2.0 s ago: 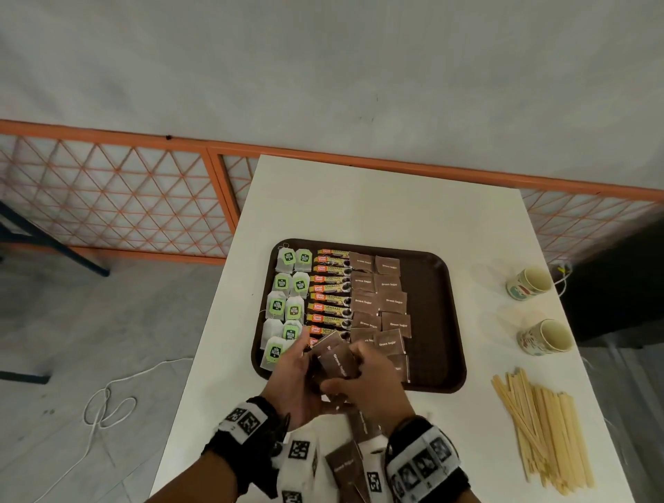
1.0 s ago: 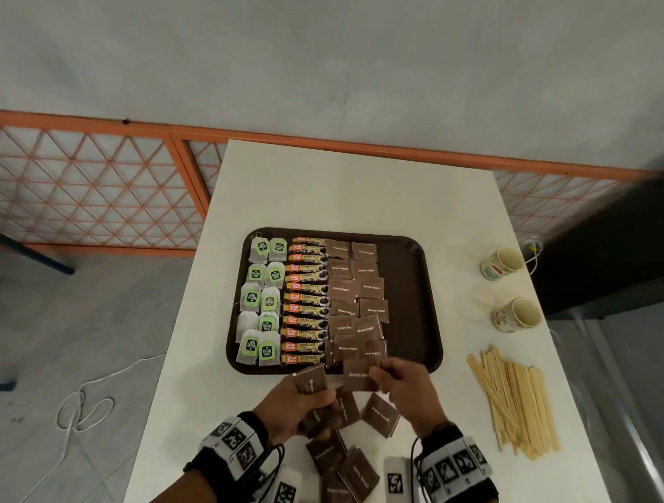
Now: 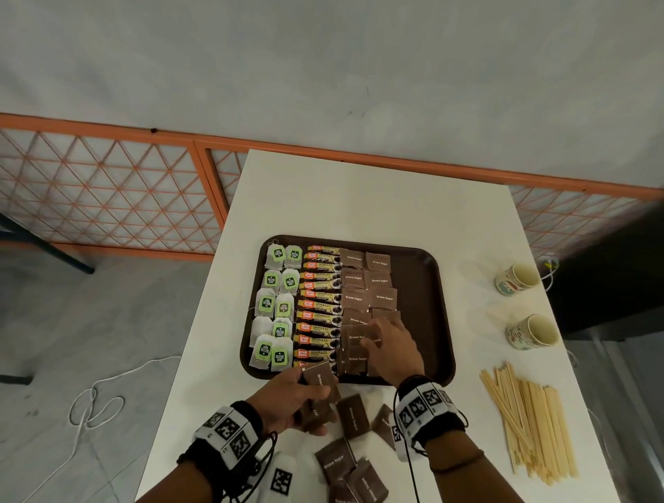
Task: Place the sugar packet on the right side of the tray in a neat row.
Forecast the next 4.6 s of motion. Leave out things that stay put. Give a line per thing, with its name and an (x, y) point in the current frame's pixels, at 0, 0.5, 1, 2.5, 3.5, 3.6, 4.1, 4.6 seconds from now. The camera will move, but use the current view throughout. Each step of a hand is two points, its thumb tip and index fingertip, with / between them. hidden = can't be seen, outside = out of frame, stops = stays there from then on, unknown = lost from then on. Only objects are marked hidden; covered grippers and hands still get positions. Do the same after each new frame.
small stack of brown sugar packets: (320, 387) (311, 392) (320, 345) (317, 302) (316, 303) (322, 310) (356, 272) (356, 274)
brown sugar packet: hidden (332, 364) (348, 366) (332, 285) (374, 258) stops
left hand: (330, 390)/(336, 383) (333, 392)/(340, 389) (343, 357)/(337, 351) (318, 269)/(329, 277) (300, 255)/(341, 292) (326, 267)/(346, 301) (314, 330)/(308, 334) (340, 418)/(348, 415)
right hand: (363, 339)/(368, 328) (320, 367)/(318, 358) (335, 338)/(339, 334) (341, 276)/(341, 282) (321, 286)/(320, 287) (323, 295)/(321, 298) (369, 269)/(372, 275) (389, 428)/(401, 414)

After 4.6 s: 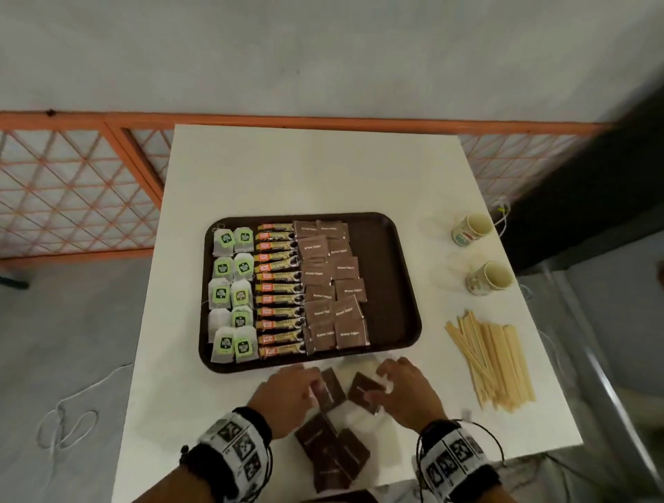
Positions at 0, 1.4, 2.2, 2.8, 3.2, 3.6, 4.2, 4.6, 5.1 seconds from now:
brown sugar packet: (329, 389) (305, 404) (298, 411) (292, 416) (292, 433) (302, 393) hidden hidden hidden
bunch of brown sugar packets: (333, 451) (335, 441) (332, 463) (325, 474) (342, 427) (337, 387) (323, 367) (319, 353) (302, 382)
brown sugar packet: hidden hidden hidden hidden hidden hidden hidden (325, 363) (333, 379)
left hand: (314, 396)/(321, 392) (293, 409)/(304, 373) (324, 439)/(328, 420) (292, 423)/(279, 386) (292, 433)/(284, 410) (307, 382)/(318, 370) (316, 354)/(321, 337) (306, 334)/(326, 331) (313, 368)/(317, 356)
right hand: (364, 395)/(374, 379) (346, 453)/(344, 417) (349, 477)/(329, 464) (337, 482)/(330, 442) (341, 437)/(351, 434) (338, 394)/(339, 370) (366, 333)/(354, 341) (337, 355)/(352, 362) (344, 368)/(343, 374)

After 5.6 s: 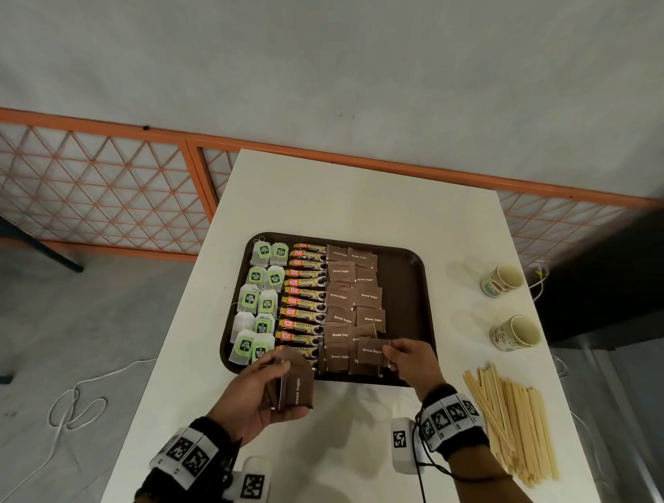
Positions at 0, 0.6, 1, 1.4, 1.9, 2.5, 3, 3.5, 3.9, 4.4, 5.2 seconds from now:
bunch of brown sugar packets: (293, 382) (322, 374) (305, 381) (288, 379) (308, 382) (303, 374) (314, 349) (320, 343) (288, 340) (316, 345) (352, 324)
brown sugar packet: (372, 352) (367, 344) (363, 338) (363, 338) (363, 338) (363, 338) hidden hidden hidden hidden hidden
brown sugar packet: hidden hidden (341, 385) (344, 355) stops
brown sugar packet: hidden hidden hidden hidden (333, 368) (367, 309) (367, 307) (367, 307) hidden hidden hidden
brown sugar packet: hidden hidden hidden hidden hidden hidden (329, 341) (341, 337) (350, 296) (345, 295) (345, 295)
left hand: (290, 367)/(298, 355) (321, 353)/(330, 349) (315, 375)/(317, 364) (286, 356)/(300, 359) (320, 365)/(325, 366) (301, 372)/(319, 351) (328, 351)/(332, 341) (340, 345)/(340, 344) (293, 352)/(306, 334) (330, 355)/(341, 348) (314, 349)/(312, 349)
right hand: (386, 348)/(382, 352) (332, 367)/(339, 354) (355, 382)/(350, 381) (361, 354)/(369, 359) (334, 361)/(334, 361) (374, 308)/(375, 309) (337, 346)/(338, 344) (351, 334)/(350, 333) (360, 299)/(360, 302) (323, 334)/(323, 336) (366, 328)/(362, 331)

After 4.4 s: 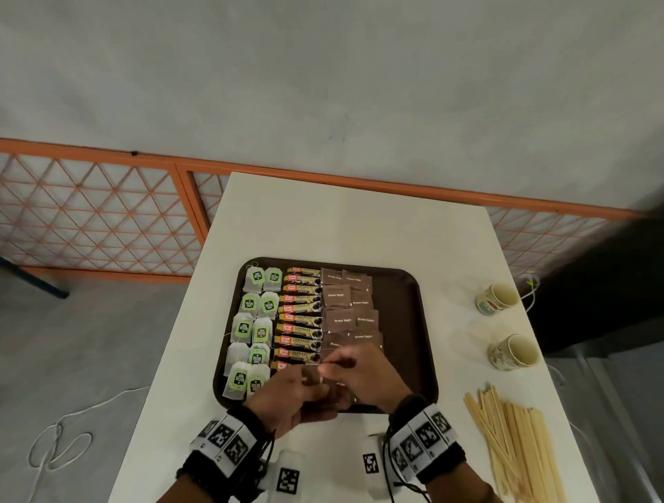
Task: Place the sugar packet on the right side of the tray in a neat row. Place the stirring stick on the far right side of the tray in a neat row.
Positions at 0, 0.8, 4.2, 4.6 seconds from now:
bunch of brown sugar packets: (314, 378) (350, 352) hidden hidden
left hand: (329, 388)/(340, 379) (312, 382)/(310, 381) outside outside
right hand: (321, 366)/(321, 367) (364, 355)/(361, 358) unknown

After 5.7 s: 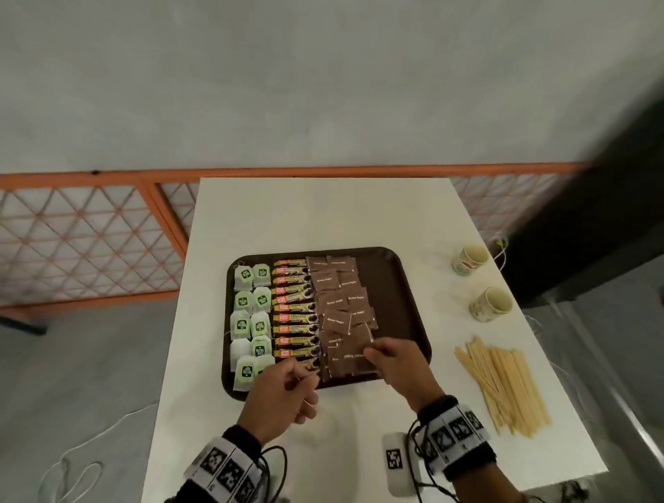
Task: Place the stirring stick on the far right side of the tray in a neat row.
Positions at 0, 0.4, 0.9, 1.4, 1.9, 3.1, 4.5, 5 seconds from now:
bundle of wooden stirring sticks: (491, 384) (491, 384) (491, 384) (482, 363) (470, 362) (456, 366) (424, 323) (390, 399)
left hand: (316, 377)/(309, 385) (314, 385)/(308, 395) (436, 413)/(438, 419) (494, 371)/(460, 377) (480, 373)/(456, 371) (475, 326)/(448, 345) (369, 293)/(416, 312) (403, 329)/(383, 354)
right hand: (368, 351)/(365, 358) (374, 329)/(376, 332) (467, 391)/(470, 403) (478, 385)/(504, 376) (476, 399)/(484, 377) (472, 387)/(472, 379) (398, 335)/(416, 355) (381, 391)/(370, 387)

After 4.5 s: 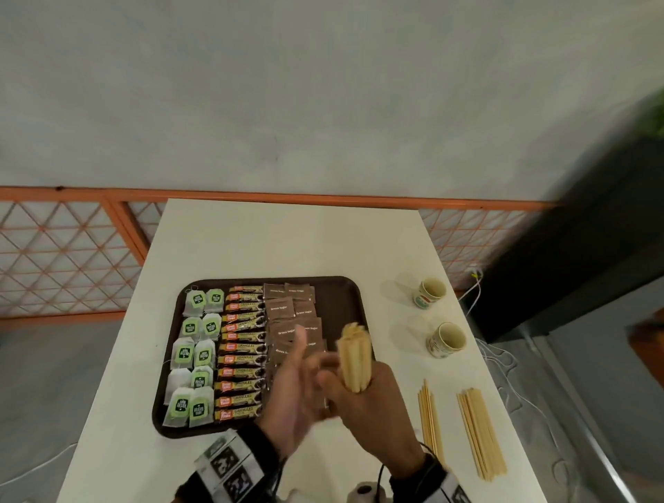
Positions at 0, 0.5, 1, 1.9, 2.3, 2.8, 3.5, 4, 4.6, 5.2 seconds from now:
bundle of wooden stirring sticks: (355, 361) (319, 440) (342, 314) (335, 313) (339, 317) stops
bundle of wooden stirring sticks: (481, 432) (481, 432) (481, 432) (481, 432) (481, 432) (458, 412) (432, 400) (420, 398) (419, 407) (373, 366)
left hand: (295, 328)/(347, 349) (330, 367)/(305, 394) (264, 389)/(262, 393) (262, 424)/(257, 427) (413, 433)/(402, 435) (455, 402)/(434, 427) (429, 417)/(434, 427) (428, 410)/(430, 421) (438, 357)/(432, 394) (358, 343)/(370, 357)
right hand: (320, 374)/(330, 398) (305, 433)/(298, 428) (332, 322)/(335, 328) (332, 318)/(347, 314) (442, 437)/(447, 449) (459, 420)/(478, 422) (435, 419)/(442, 409) (438, 420)/(437, 411) (409, 407)/(420, 418) (358, 374)/(368, 402)

